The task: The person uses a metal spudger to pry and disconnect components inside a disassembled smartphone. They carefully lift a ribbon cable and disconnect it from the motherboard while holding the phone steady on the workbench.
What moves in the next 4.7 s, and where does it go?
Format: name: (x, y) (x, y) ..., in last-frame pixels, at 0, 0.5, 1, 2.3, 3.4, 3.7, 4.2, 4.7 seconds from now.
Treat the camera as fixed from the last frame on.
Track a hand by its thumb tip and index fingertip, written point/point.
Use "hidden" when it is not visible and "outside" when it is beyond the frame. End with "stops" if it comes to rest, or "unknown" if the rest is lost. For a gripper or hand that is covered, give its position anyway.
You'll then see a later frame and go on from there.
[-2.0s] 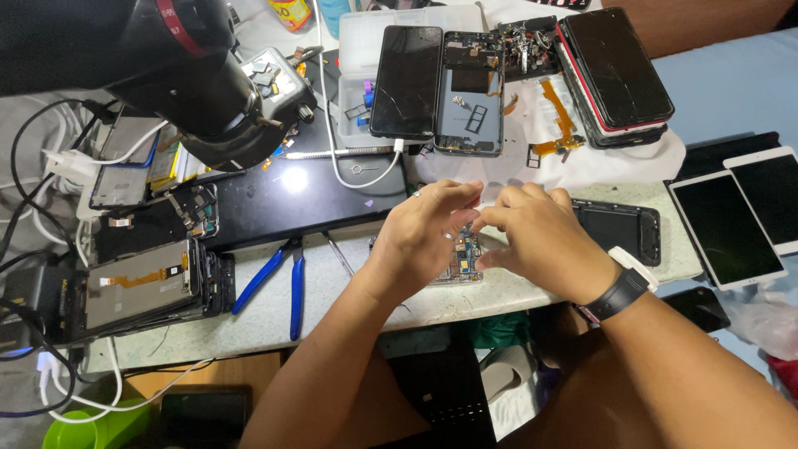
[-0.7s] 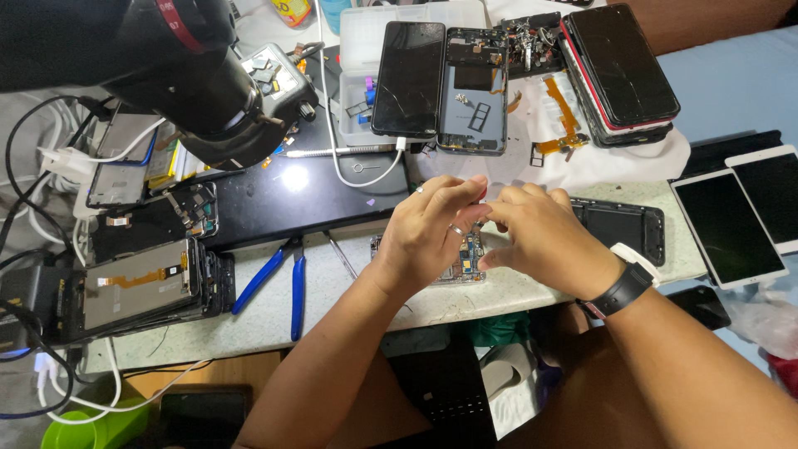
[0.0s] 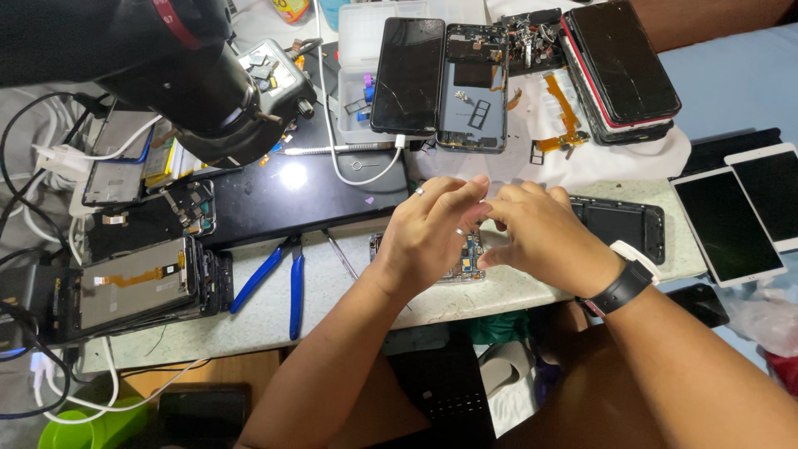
left hand: (482, 212)/(486, 175) (465, 227)/(491, 192) (483, 214)/(495, 186) (486, 210)/(479, 183) (482, 220)/(471, 189) (484, 223)/(476, 190) (479, 216)/(468, 188) (482, 217)/(474, 183)
right hand: (482, 268)/(468, 223) (481, 265)/(489, 222) (483, 266)/(487, 213) (508, 199)/(527, 204) (522, 199)/(503, 178) (507, 218)/(504, 207) (505, 228)/(498, 215) (502, 223)/(496, 204)

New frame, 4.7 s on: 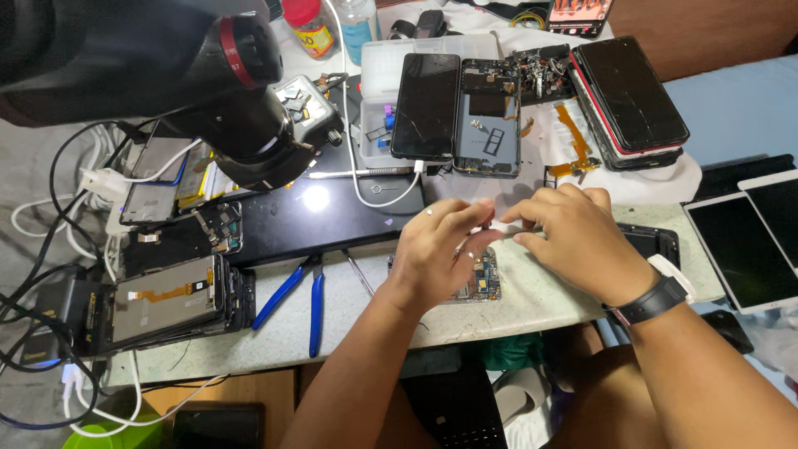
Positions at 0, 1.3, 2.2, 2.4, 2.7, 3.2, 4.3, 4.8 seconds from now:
red-capped precision screwdriver: (483, 224) (456, 218) (435, 211) (431, 213) (429, 258) (436, 287) (445, 297) (448, 297)
left hand: (498, 237)/(492, 205) (469, 223)/(441, 192) (447, 201)/(411, 179) (441, 202)/(405, 176) (433, 262)/(410, 240) (442, 295)/(430, 284) (451, 301)/(436, 293) (454, 300)/(440, 296)
right hand: (516, 242)/(510, 225) (484, 259)/(491, 250) (466, 247)/(480, 244) (478, 248)/(486, 242) (496, 307)/(477, 246) (494, 305)/(480, 250) stops

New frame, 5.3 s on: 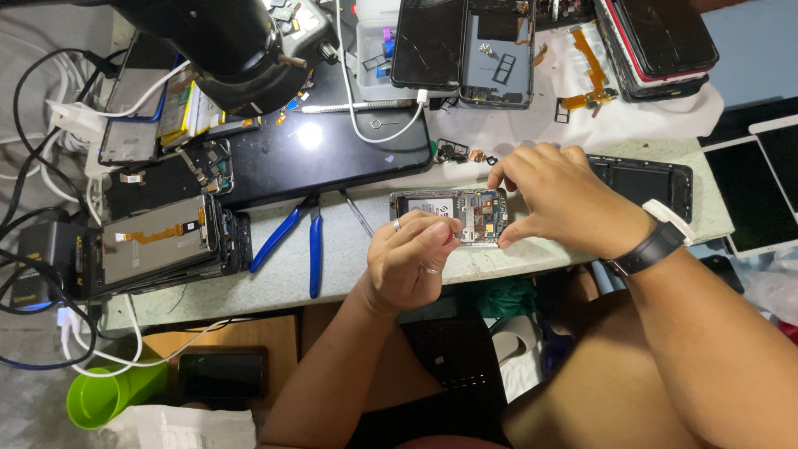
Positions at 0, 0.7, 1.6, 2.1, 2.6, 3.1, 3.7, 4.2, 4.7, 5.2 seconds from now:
red-capped precision screwdriver: (450, 232) (453, 230) (460, 220) (464, 220) (465, 220) (466, 220) (473, 207) (437, 212) (434, 218) (437, 223)
left hand: (457, 234)/(444, 225) (460, 237)/(449, 224) (461, 229)/(458, 209) (463, 228)/(458, 210) (462, 227)/(458, 210) (466, 229)/(459, 211) (471, 229)/(463, 202) (446, 218)/(417, 206) (439, 221)/(413, 211) (441, 227)/(413, 218)

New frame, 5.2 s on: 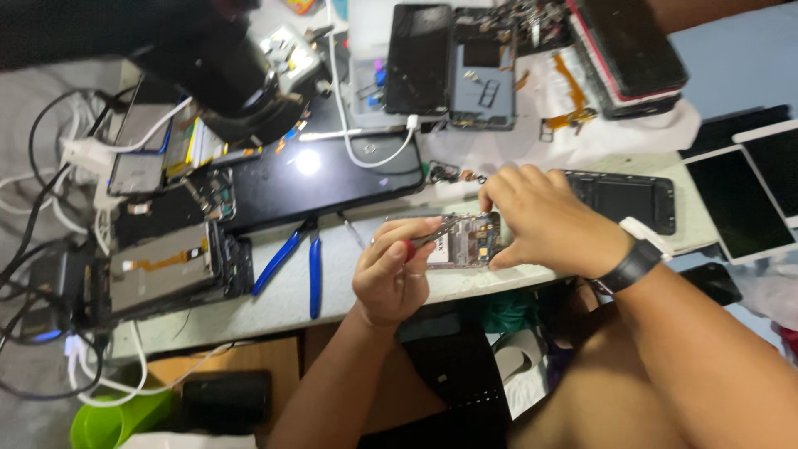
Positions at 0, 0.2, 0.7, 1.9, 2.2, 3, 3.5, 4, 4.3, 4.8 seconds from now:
red-capped precision screwdriver: (426, 239) (429, 236) (425, 233) (434, 242) (436, 240) (453, 241) (471, 238) (477, 231) stops
left hand: (432, 243)/(402, 236) (439, 240)/(412, 232) (434, 237)/(412, 232) (443, 246)/(425, 237) (442, 246)/(424, 236) (462, 245)/(448, 234) (466, 247)/(463, 229) (473, 246)/(471, 219) (472, 244)/(465, 221) (467, 248)/(472, 219)
right hand: (497, 266)/(488, 209) (497, 266)/(489, 209) (498, 263)/(491, 207) (504, 247)/(492, 200) (501, 250)/(486, 201) (493, 259)/(478, 204) stops

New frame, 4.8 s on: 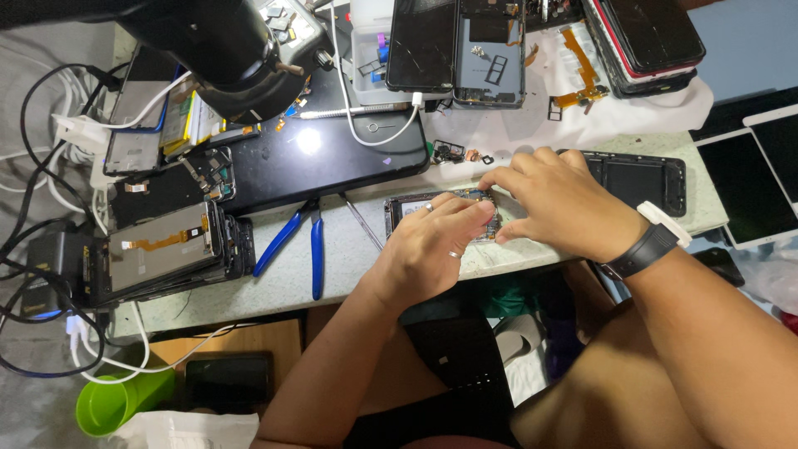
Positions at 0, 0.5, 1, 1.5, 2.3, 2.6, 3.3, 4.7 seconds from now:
red-capped precision screwdriver: (485, 212) (455, 202) (432, 197) (380, 202) (382, 203) (382, 208) (392, 213) (412, 218)
left hand: (473, 233)/(479, 201) (471, 211)/(452, 186) (452, 207)/(418, 175) (380, 197)/(331, 181) (382, 200)/(338, 176) (383, 202)/(341, 182) (389, 202)/(354, 180) (412, 206)/(382, 179)
right hand: (498, 245)/(484, 188) (498, 246)/(484, 187) (498, 247)/(475, 182) (496, 247)/(493, 193) (514, 130)/(546, 144) (499, 124)/(531, 139) (488, 136)/(493, 113) (661, 350)/(669, 309)

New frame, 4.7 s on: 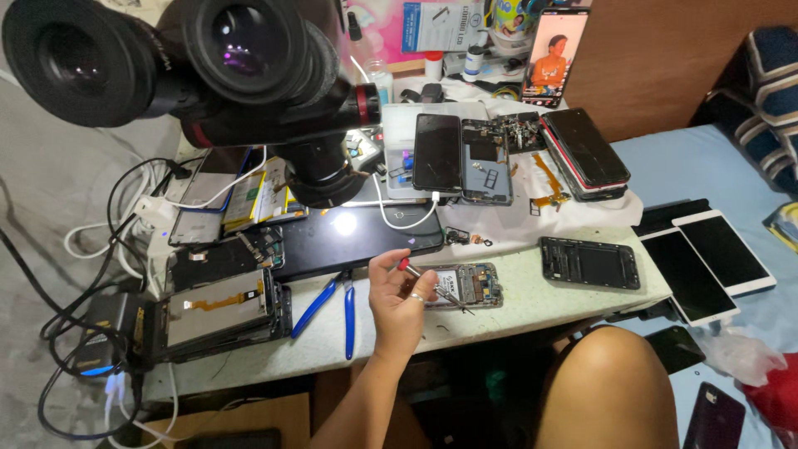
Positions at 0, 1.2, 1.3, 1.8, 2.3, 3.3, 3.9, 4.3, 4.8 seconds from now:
red-capped precision screwdriver: (433, 286) (422, 279) (411, 273) (391, 275) (359, 290) (397, 301) (426, 287) stops
left hand: (433, 276)/(408, 254) (424, 271)/(398, 251) (414, 268)/(386, 250) (405, 273)/(374, 260) (374, 287)/(344, 280) (404, 300)/(403, 292) (424, 296)/(407, 288) (420, 291)/(401, 281) (426, 291)/(407, 279)
right hand: (636, 345)/(636, 320) (591, 331)/(574, 265) (586, 321)/(568, 254) (484, 317)/(474, 259) (482, 318)/(479, 261) (485, 319)/(475, 260) (578, 107)/(550, 86) (593, 82)/(579, 53) (584, 121)/(601, 128)

